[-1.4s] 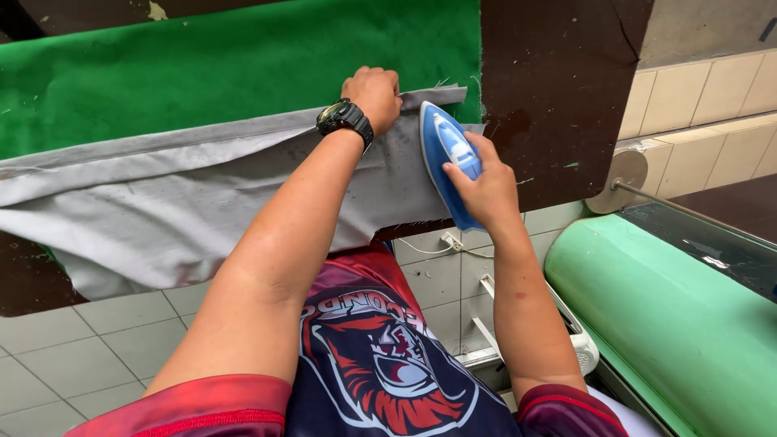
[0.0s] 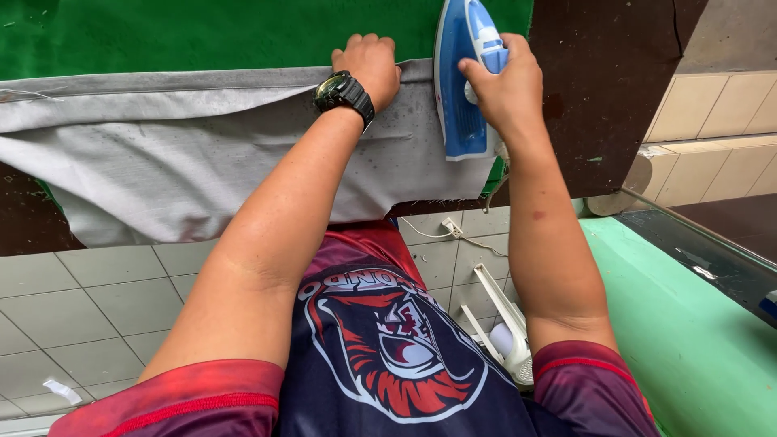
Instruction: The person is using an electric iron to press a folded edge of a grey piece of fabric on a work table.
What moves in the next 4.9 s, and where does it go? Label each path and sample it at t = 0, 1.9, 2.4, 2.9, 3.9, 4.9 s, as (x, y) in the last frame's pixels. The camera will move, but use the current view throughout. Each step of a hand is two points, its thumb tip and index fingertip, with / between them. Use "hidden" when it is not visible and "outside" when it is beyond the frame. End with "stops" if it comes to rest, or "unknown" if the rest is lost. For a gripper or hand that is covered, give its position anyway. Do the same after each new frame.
blue and white electric iron: (467, 75) (483, 260) (483, 256) (480, 254) (434, 122) (397, 91)
grey piece of fabric: (231, 152) hidden hidden (255, 142) (250, 145) (223, 147)
right hand: (464, 65)/(494, 46) (509, 242)/(514, 246) (504, 244)/(511, 240) (497, 242)/(508, 231) (435, 120)/(459, 95) (399, 87)/(421, 56)

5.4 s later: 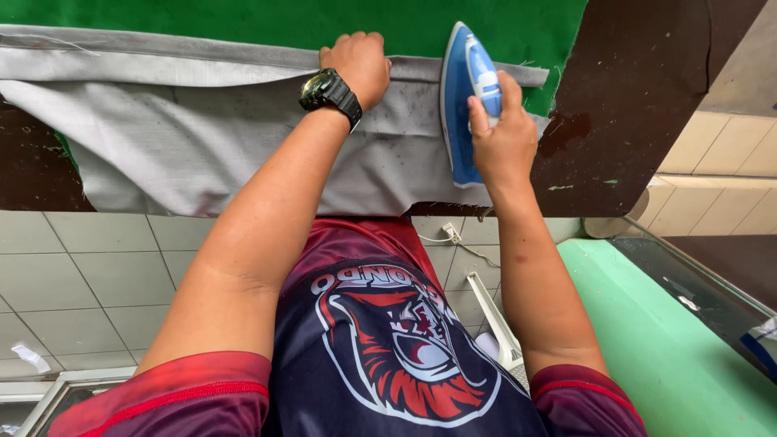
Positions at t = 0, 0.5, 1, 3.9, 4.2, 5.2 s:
blue and white electric iron: (470, 103) (499, 99) (421, 82) (112, 48) (128, 63) outside
grey piece of fabric: (249, 121) (257, 123) (233, 125) hidden (252, 148) (246, 121)
left hand: (387, 57)/(376, 56) (385, 58)/(383, 53) (334, 73)/(332, 56) unknown
right hand: (477, 94)/(504, 71) (498, 110)/(527, 77) (423, 83)/(448, 53) (97, 89)/(67, 35) (115, 98)/(84, 45) outside

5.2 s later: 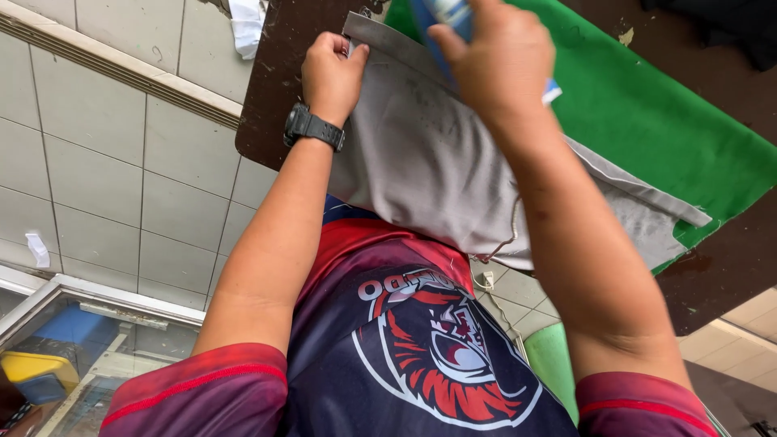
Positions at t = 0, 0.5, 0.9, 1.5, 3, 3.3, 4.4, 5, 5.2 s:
blue and white electric iron: (467, 36) (511, 148) (542, 129) (495, 122) (533, 164) (556, 156) (672, 200) (614, 203) (613, 187)
grey piece of fabric: (474, 164) (479, 183) (483, 171) (474, 178) (489, 182) stops
left hand: (362, 47)/(349, 57) (370, 37)/(359, 36) (364, 37)/(353, 38) (365, 35)/(350, 58) (459, 124)/(471, 94) (478, 132)/(483, 89) (528, 170)/(539, 131) (551, 173)/(566, 134) (554, 168)/(562, 129)
right hand: (438, 34)/(475, 18) (487, 164)/(505, 123) (536, 139)/(567, 103) (464, 142)/(486, 101) (513, 182)/(538, 146) (548, 174)/(578, 142) (654, 217)/(692, 192) (587, 212)/(615, 186) (594, 193)/(627, 167)

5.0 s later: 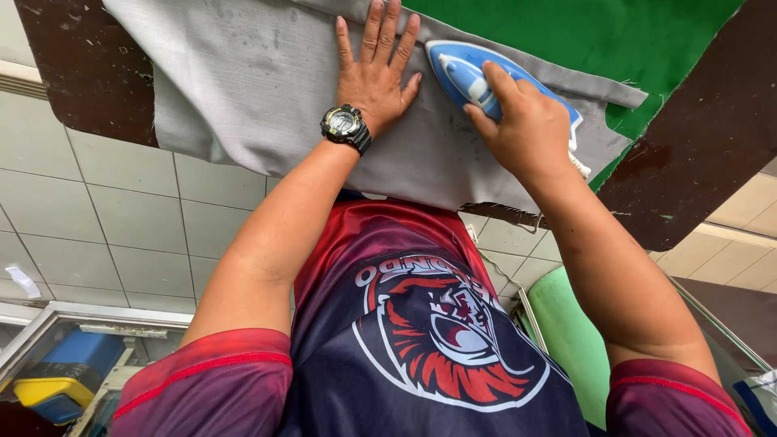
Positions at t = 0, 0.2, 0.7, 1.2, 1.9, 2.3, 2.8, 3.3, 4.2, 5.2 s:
blue and white electric iron: (498, 90) (491, 70) (531, 102) (473, 71) (605, 59) (540, 121) (550, 83) (527, 102) (483, 79) (463, 61)
left hand: (423, 73)/(418, 14) (422, 65)/(410, 8) (398, 60)/(391, 13) (385, 19)/outside (399, 36)/outside (455, 104)/(455, 49) (455, 94)/(457, 38) (436, 73)/(443, 24) (403, 34)/outside outside
right hand: (472, 110)/(490, 67) (474, 83)/(497, 38) (504, 129)/(525, 82) (450, 94)/(467, 48) (590, 67)/(632, 24) (530, 141)/(557, 99) (542, 95)/(577, 52) (502, 121)/(524, 78) (453, 100)/(471, 54) (430, 87)/(440, 37)

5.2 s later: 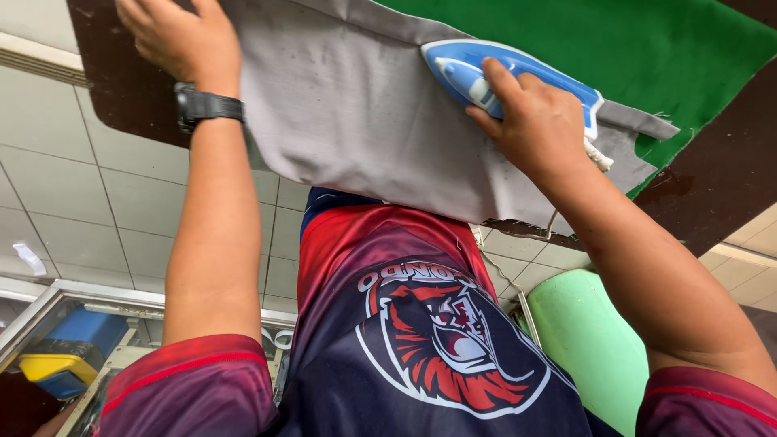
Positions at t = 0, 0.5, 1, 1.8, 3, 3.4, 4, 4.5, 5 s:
blue and white electric iron: (507, 87) (408, 49) (413, 50) outside (602, 133) (555, 104) (662, 174) (650, 156) (660, 169)
grey piece of fabric: (407, 121) hidden hidden (373, 127) (376, 103) stops
right hand: (470, 109)/(487, 62) (379, 86)/(395, 27) (418, 85)/(450, 65) (247, 35)/outside (598, 160)/(635, 122) (544, 123)/(580, 91) (664, 173)/(699, 159) (662, 143)/(683, 143) (663, 166)/(702, 154)

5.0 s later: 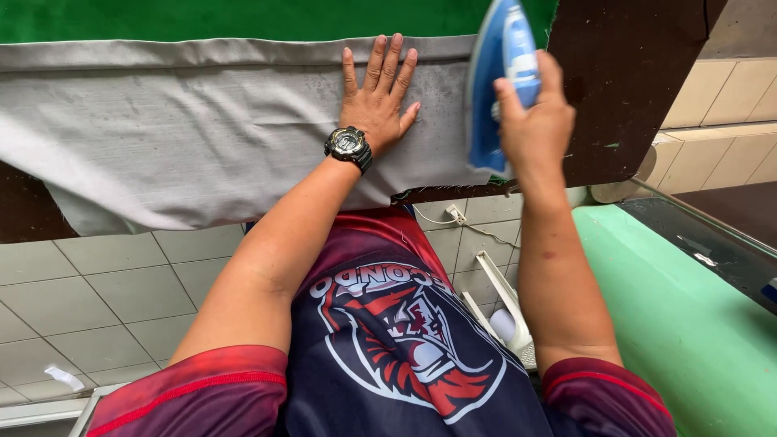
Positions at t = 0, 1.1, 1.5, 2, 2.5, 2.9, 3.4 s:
blue and white electric iron: (504, 85) (511, 76) (491, 99) (430, 54) (383, 67) (378, 69) (390, 93)
left hand: (421, 104)/(414, 49) (410, 99)/(413, 48) (387, 100)/(380, 49) (366, 97)/(355, 46) (328, 89)/(306, 38) (327, 90)/(307, 38) (268, 83)/(220, 39)
right hand: (502, 81)/(536, 54) (525, 52)/(555, 28) (495, 90)/(527, 54) (424, 19)/(450, 10) (377, 63)/(410, 31) (401, 37)/(390, 85) (411, 70)/(411, 114)

